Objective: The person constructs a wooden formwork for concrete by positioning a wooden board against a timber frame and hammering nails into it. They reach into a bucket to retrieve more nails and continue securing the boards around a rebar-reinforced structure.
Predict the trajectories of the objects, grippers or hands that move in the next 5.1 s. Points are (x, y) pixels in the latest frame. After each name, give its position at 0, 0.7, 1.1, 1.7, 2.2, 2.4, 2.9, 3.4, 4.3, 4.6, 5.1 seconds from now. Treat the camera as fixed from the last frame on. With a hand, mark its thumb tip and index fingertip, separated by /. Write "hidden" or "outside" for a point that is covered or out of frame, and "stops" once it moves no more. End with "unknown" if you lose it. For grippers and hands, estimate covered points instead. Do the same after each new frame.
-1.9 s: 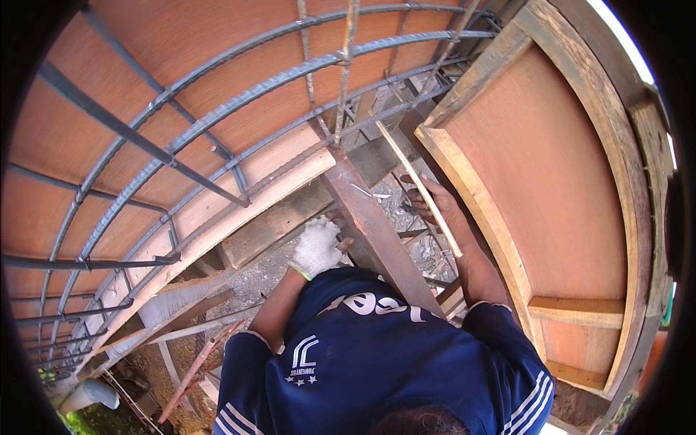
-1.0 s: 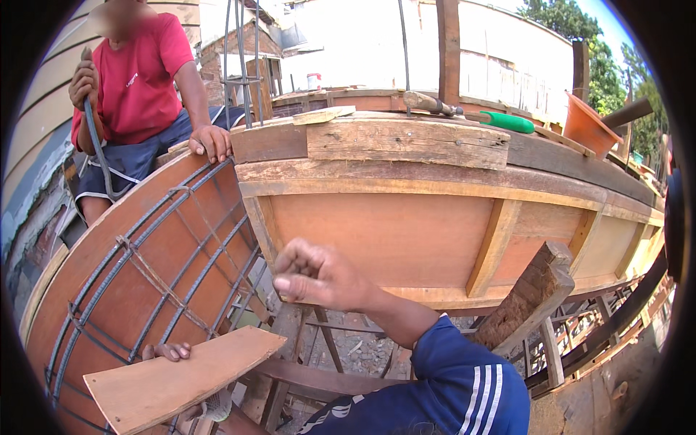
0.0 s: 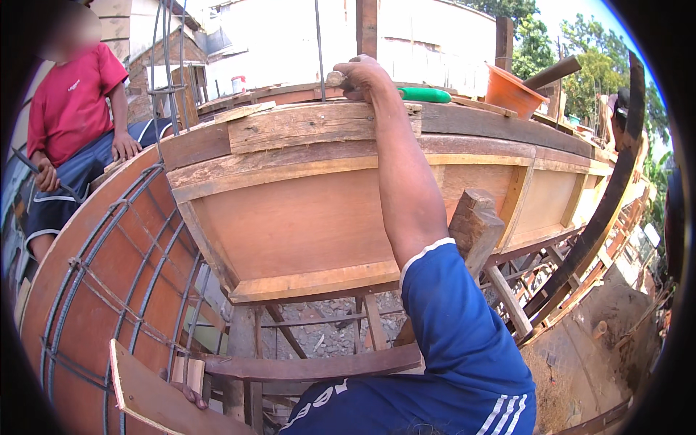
short plywood board: (169, 406) (220, 378) (229, 409) (231, 406) (233, 404) (230, 405) (229, 406) (231, 407) stops
ball-peen hammer with wooden handle: (348, 79) (331, 58) (273, 169) (230, 300) (243, 280) (257, 300) (245, 292) (248, 291) (214, 276) (226, 287) (197, 269)
left hand: (161, 401)/(172, 375) (253, 399)/(204, 383) (260, 410)/(213, 400) (257, 386)/(220, 387) (257, 389)/(217, 389) (256, 390)/(214, 388) (254, 391)/(211, 388) (254, 393)/(210, 391) (260, 392)/(221, 385) stops
right hand: (332, 70)/(340, 68) (341, 49)/(373, 21) unknown

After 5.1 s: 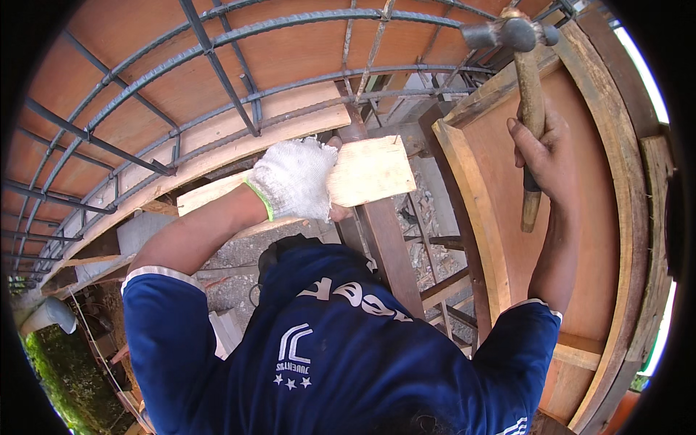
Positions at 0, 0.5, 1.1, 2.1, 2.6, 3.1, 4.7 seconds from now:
short plywood board: (302, 187) (304, 197) (310, 223) (302, 228) (302, 222) (304, 223) (150, 173)
ball-peen hammer with wooden handle: (531, 109) (473, 154) (472, 157) (500, 148) (482, 158) (475, 179) (472, 201)
left hand: (341, 212)/(329, 152) (345, 227)/(330, 164) (353, 257)/(331, 193) (343, 259)/(327, 193) (343, 254)/(329, 190) (342, 256)/(327, 190) (129, 218)/(139, 170)
right hand: (504, 124)/(506, 112) (479, 171)/(480, 153) (470, 175)/(480, 168) (500, 164)/(507, 160) (476, 181)/(482, 168) (472, 190)/(478, 178) (449, 190)/(446, 160)

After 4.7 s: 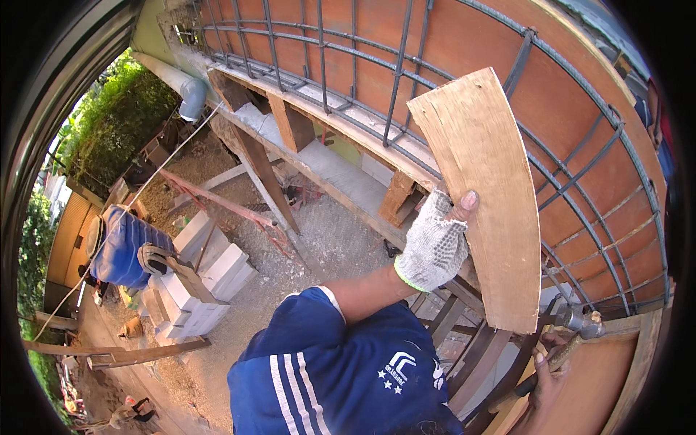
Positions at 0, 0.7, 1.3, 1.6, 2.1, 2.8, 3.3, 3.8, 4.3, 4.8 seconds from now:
short plywood board: (495, 196) (483, 299) (470, 300) (465, 301) (468, 299) (467, 297) (471, 300) (468, 336) (467, 321) (504, 311)
ball-peen hammer with wooden handle: (544, 372) (541, 358) (518, 354) (550, 363) (561, 374) (523, 385) (532, 364) (502, 329) (502, 316) (528, 312)
left hand: (472, 194)/(471, 176) (439, 279)/(439, 277) (437, 314)/(494, 295) (433, 308)/(482, 290) (434, 304)/(483, 285) (431, 308)/(483, 287) (429, 314)/(474, 282) (422, 332)/(465, 311) (419, 319)/(455, 303) (476, 305)/(491, 307)
right hand: (542, 356)/(551, 341) (536, 343)/(541, 345) (517, 338)/(518, 329) (534, 361)/(543, 355) (543, 385)/(553, 377) (521, 390)/(528, 382) (514, 371)/(522, 364) (493, 336)/(505, 330) (489, 321)/(503, 320) (511, 347)/(524, 329)

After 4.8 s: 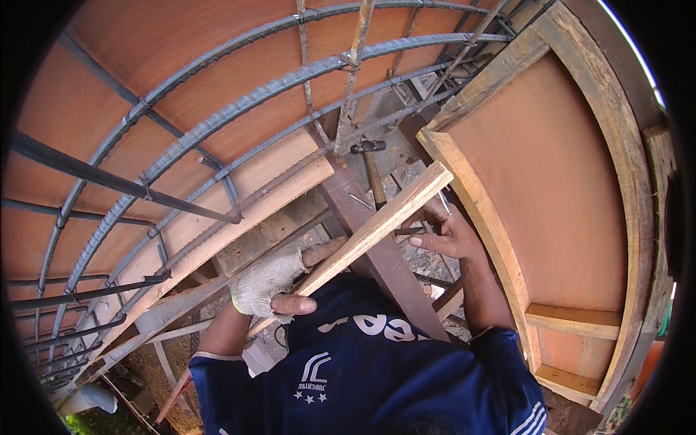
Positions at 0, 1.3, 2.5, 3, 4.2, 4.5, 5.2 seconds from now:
short plywood board: (353, 246) (338, 197) (361, 381) (280, 371) (313, 355) (304, 362) (322, 342)
small steel nail: hidden hidden (394, 316) (408, 298) hidden hidden hidden
small steel nail: hidden hidden (373, 407) (313, 387) hidden hidden hidden
left hand: (315, 314)/(340, 248) (356, 176)/(398, 150) (361, 425)/(400, 306) (321, 414)/(279, 288) (344, 381)/(308, 304) (338, 384)/(292, 311) (349, 368)/(315, 289)
right hand: (412, 240)/(401, 201) (444, 72)/(448, 59) (395, 325)/(421, 315) (429, 303)/(400, 295) (349, 376)/(361, 364) (340, 378)/(350, 365) (360, 358)/(375, 345)

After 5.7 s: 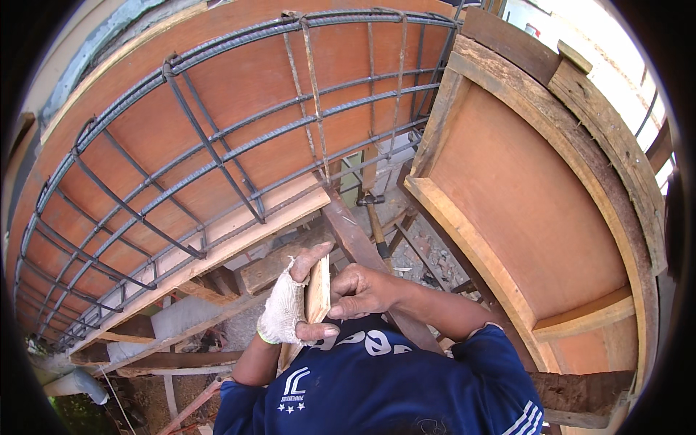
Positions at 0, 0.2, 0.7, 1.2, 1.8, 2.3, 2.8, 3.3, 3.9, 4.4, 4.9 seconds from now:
short plywood board: (316, 296) (316, 299) (310, 292) (316, 277) (304, 273) (305, 291) (305, 289) (308, 283) (326, 290) (315, 271) (321, 268)
small steel nail: hidden hidden hidden hidden hidden hidden hidden (321, 301) hidden hidden (333, 288)
left hand: (336, 334)/(326, 250) (337, 331)/(322, 253) (327, 326)/(314, 248) (332, 301)/(327, 220) (320, 272)/(291, 219) (322, 317)/(311, 238) (324, 319)/(307, 247) (330, 314)/(314, 241) (346, 330)/(338, 243) (332, 306)/(329, 235) (333, 308)/(331, 230)
right hand: (331, 314)/(347, 317) (333, 321)/(345, 310) (328, 311)/(343, 305) (331, 279)/(347, 295) (316, 268)/(339, 274) (318, 308)/(334, 303) (326, 311)/(342, 304) (329, 311)/(343, 300) (349, 313)/(339, 308) (331, 300)/(341, 296) (339, 297)/(353, 290)

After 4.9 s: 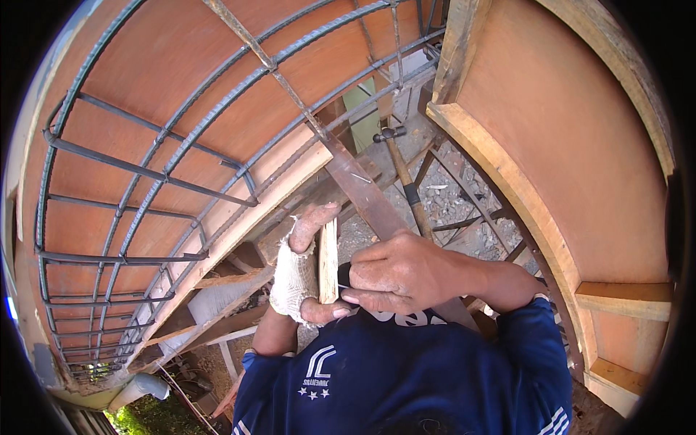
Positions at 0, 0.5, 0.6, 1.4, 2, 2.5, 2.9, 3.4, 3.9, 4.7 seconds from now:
short plywood board: (327, 263) (324, 251) (326, 247) (330, 271) (312, 279) (311, 292) (311, 277) (322, 271) (273, 287) (219, 340)
small steel nail: (345, 287) hidden hidden hidden hidden (341, 314) (340, 295) (359, 275) (406, 149) hidden
left hand: (348, 311)/(335, 208) (343, 290)/(327, 199) (349, 290)/(325, 197) (361, 292)/(311, 218) (343, 308)/(308, 229) (342, 330)/(310, 236) (341, 314)/(310, 226) (352, 301)/(315, 220) (289, 320)/(269, 233) (225, 292)/(204, 283)
right hand: (353, 299)/(371, 284) (342, 274)/(362, 264) (346, 271)/(366, 263) (351, 292)/(368, 278) (335, 295)/(359, 297) (346, 324)/(363, 313) (349, 304)/(361, 293) (364, 284)/(376, 274) (406, 167)/(427, 181) (429, 198)/(422, 199)

